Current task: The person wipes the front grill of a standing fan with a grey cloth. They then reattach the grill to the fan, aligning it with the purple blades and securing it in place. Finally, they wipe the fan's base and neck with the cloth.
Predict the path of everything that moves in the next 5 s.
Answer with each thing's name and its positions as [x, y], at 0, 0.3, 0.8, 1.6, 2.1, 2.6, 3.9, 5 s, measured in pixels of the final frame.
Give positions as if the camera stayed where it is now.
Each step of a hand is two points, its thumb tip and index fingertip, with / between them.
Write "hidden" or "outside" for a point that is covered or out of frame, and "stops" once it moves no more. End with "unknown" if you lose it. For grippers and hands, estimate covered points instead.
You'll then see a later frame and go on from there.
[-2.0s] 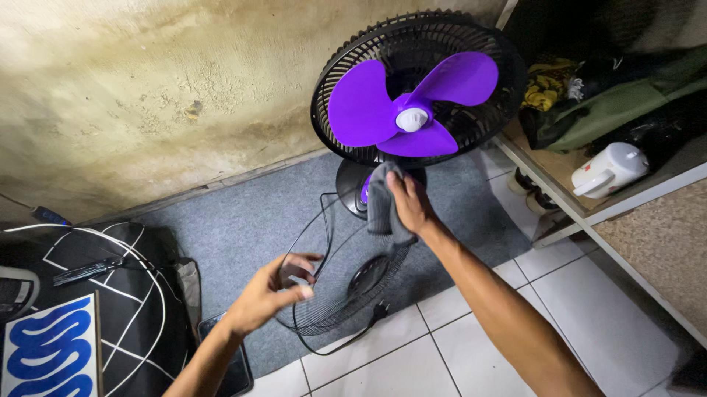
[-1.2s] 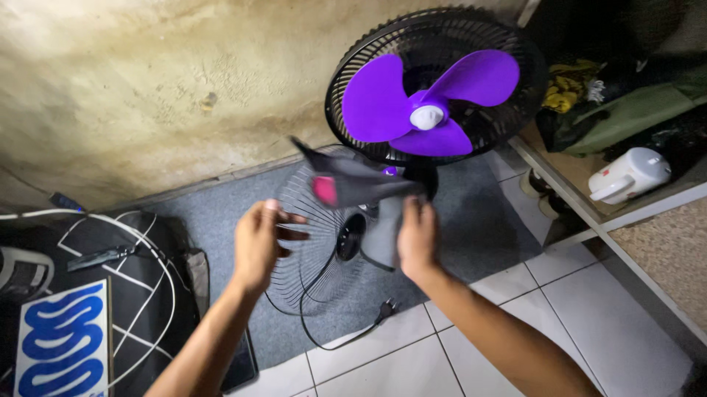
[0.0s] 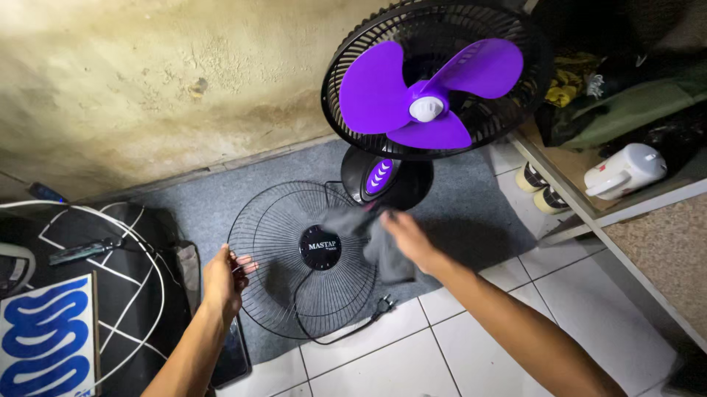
black wire front fan grill: [304, 259] [312, 228] [337, 250] [330, 251] [330, 256] [329, 258] [328, 238] [325, 237]
grey cloth: [370, 234] [400, 214] [323, 179] [329, 184] [311, 205] [336, 186] [363, 184] [369, 228]
left hand: [224, 246]/[234, 257] [241, 212]/[254, 231] [315, 219]/[328, 219] [305, 226]/[318, 232] [297, 223]/[314, 229] [302, 220]/[310, 209] [313, 222]/[295, 229] [305, 217]/[291, 225]
right hand: [383, 220]/[375, 222] [414, 209]/[414, 206] [343, 231]/[352, 196] [348, 234]/[361, 193] [325, 253]/[307, 245] [335, 247]/[341, 207] [366, 194]/[368, 179] [361, 230]/[362, 214]

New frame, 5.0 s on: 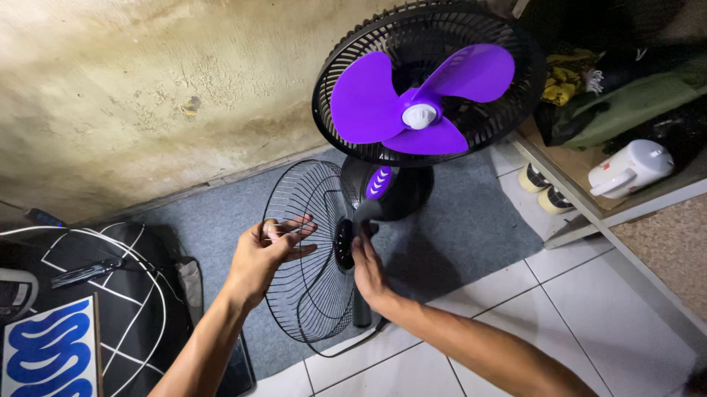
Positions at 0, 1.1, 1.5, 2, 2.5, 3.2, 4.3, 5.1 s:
black wire front fan grill: [316, 251] [323, 256] [326, 256] [313, 243] [290, 258] [295, 257] stops
grey cloth: [365, 237] [354, 226] [359, 289] [344, 278] [376, 303] stops
left hand: [295, 232]/[280, 241] [304, 234]/[288, 244] [311, 239]/[299, 245] [285, 228]/[284, 218] [228, 255]/[225, 221] [235, 261]/[230, 226] [239, 261]/[234, 222] [244, 256]/[238, 220]
right hand: [356, 240]/[357, 223] [355, 245]/[359, 222] [365, 240]/[356, 249] [363, 280]/[356, 269] [332, 275]/[326, 235] [305, 260]/[328, 251] [308, 260]/[324, 240] [317, 271]/[316, 238]

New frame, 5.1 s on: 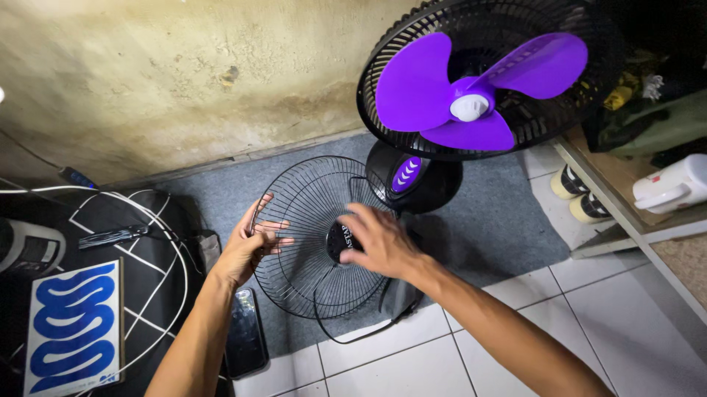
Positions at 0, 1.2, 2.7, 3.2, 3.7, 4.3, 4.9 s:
black wire front fan grill: [325, 237] [332, 237] [353, 243] [356, 257] [341, 248] [352, 242] [333, 231]
grey cloth: [402, 292] [402, 292] [430, 190] [395, 189] [424, 208] [401, 158] [390, 185]
left hand: [272, 235]/[266, 197] [275, 237]/[269, 198] [307, 249]/[309, 198] [310, 261]/[324, 211] [278, 263]/[287, 220] [345, 213]/[337, 204] [311, 185]/[288, 201]
right hand: [345, 257]/[347, 223] [357, 251]/[377, 207] [442, 183]/[435, 173] [370, 213]/[367, 190] [422, 188]/[414, 185] [399, 165]/[400, 168] [392, 195]/[398, 178]

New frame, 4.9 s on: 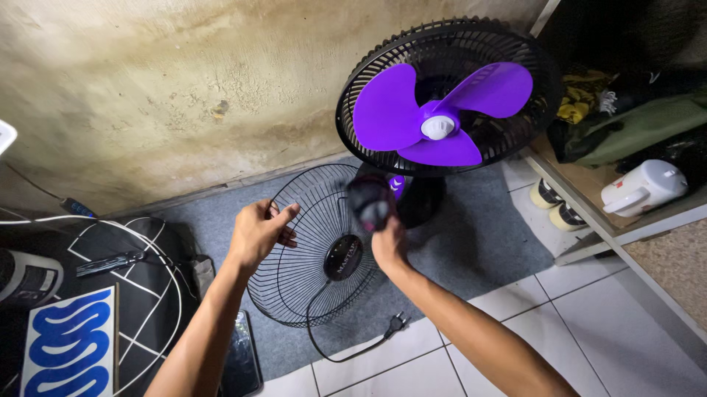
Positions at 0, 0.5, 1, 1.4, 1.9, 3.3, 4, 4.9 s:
black wire front fan grill: [318, 247] [314, 244] [314, 249] [314, 251] [318, 243] [316, 242] [307, 234] [312, 238]
grey cloth: [370, 202] [350, 227] [360, 191] [349, 193] [371, 181] [366, 219] [410, 238] [420, 238]
left hand: [296, 205]/[276, 220] [288, 204]/[271, 219] [294, 210]/[274, 225] [291, 217]/[281, 226] [291, 211]/[270, 224] [291, 208]/[274, 223] [264, 202]/[251, 218] [274, 205]/[263, 225]
right hand: [374, 212]/[380, 196] [361, 238]/[356, 208] [316, 239]/[324, 198] [330, 228]/[319, 196] [369, 195]/[370, 205] [342, 245]/[342, 231] [402, 245]/[424, 225] [333, 276]/[360, 218]

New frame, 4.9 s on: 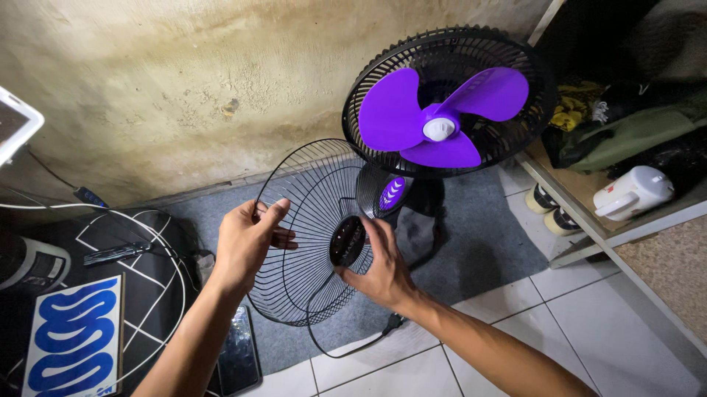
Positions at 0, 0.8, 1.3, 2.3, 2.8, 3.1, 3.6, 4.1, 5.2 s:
black wire front fan grill: [318, 234] [378, 212] [439, 142] [446, 122] [438, 134] [436, 138] [433, 170] [377, 209] [341, 198]
grey cloth: [415, 237] [415, 237] [415, 237] [415, 237] [415, 237] [415, 237] [415, 237] [415, 237] [458, 203]
left hand: [283, 200]/[271, 219] [312, 193]/[284, 197] [323, 141]/[314, 118] [357, 134]/[352, 119] [344, 151]/[337, 135] [351, 159]/[330, 142] [373, 199]/[350, 173] [311, 201]/[286, 207] [252, 187]/[232, 199]
right hand: [337, 272]/[364, 216] [483, 214]/[484, 183] [560, 167]/[575, 146] [538, 147]/[552, 128] [536, 159]/[548, 138] [535, 169]/[546, 141] [528, 224]/[534, 212] [522, 228]/[493, 218] [455, 229]/[462, 203]

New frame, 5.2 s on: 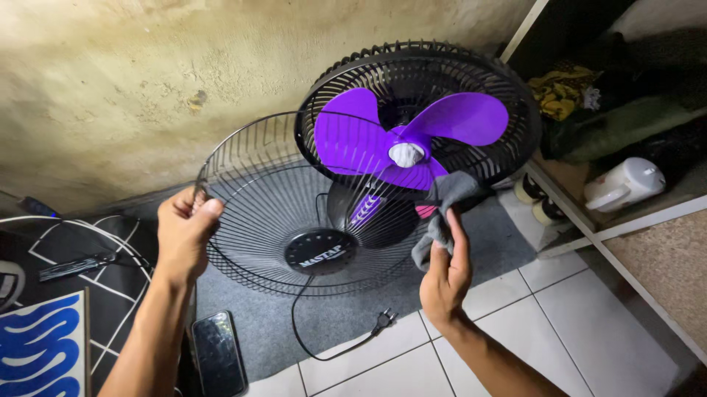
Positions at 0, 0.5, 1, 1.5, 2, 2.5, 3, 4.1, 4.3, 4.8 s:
black wire front fan grill: [318, 210] [319, 267] [322, 251] [324, 261] [346, 288] [416, 282] [425, 292] [412, 378] [378, 344] [366, 339]
grey cloth: [442, 215] [372, 175] [387, 199] [435, 208] [393, 241] [474, 278] [495, 245] [442, 337] [422, 312] [395, 318]
left hand: [218, 204]/[197, 217] [311, 249]/[261, 248] [292, 226]/[236, 240] [312, 240]/[257, 245] [375, 252]/[330, 241] [434, 260]/[380, 251] [423, 258]/[383, 263] [373, 296]/[362, 289] [359, 288]/[349, 287] [315, 267]/[333, 284]
right hand: [440, 241]/[447, 213] [377, 230]/[359, 210] [406, 229]/[400, 188] [464, 184]/[453, 199] [371, 278]/[372, 229] [502, 238]/[498, 213] [519, 248]/[515, 228] [433, 298]/[426, 280] [428, 251]/[432, 214] [380, 299]/[370, 249]

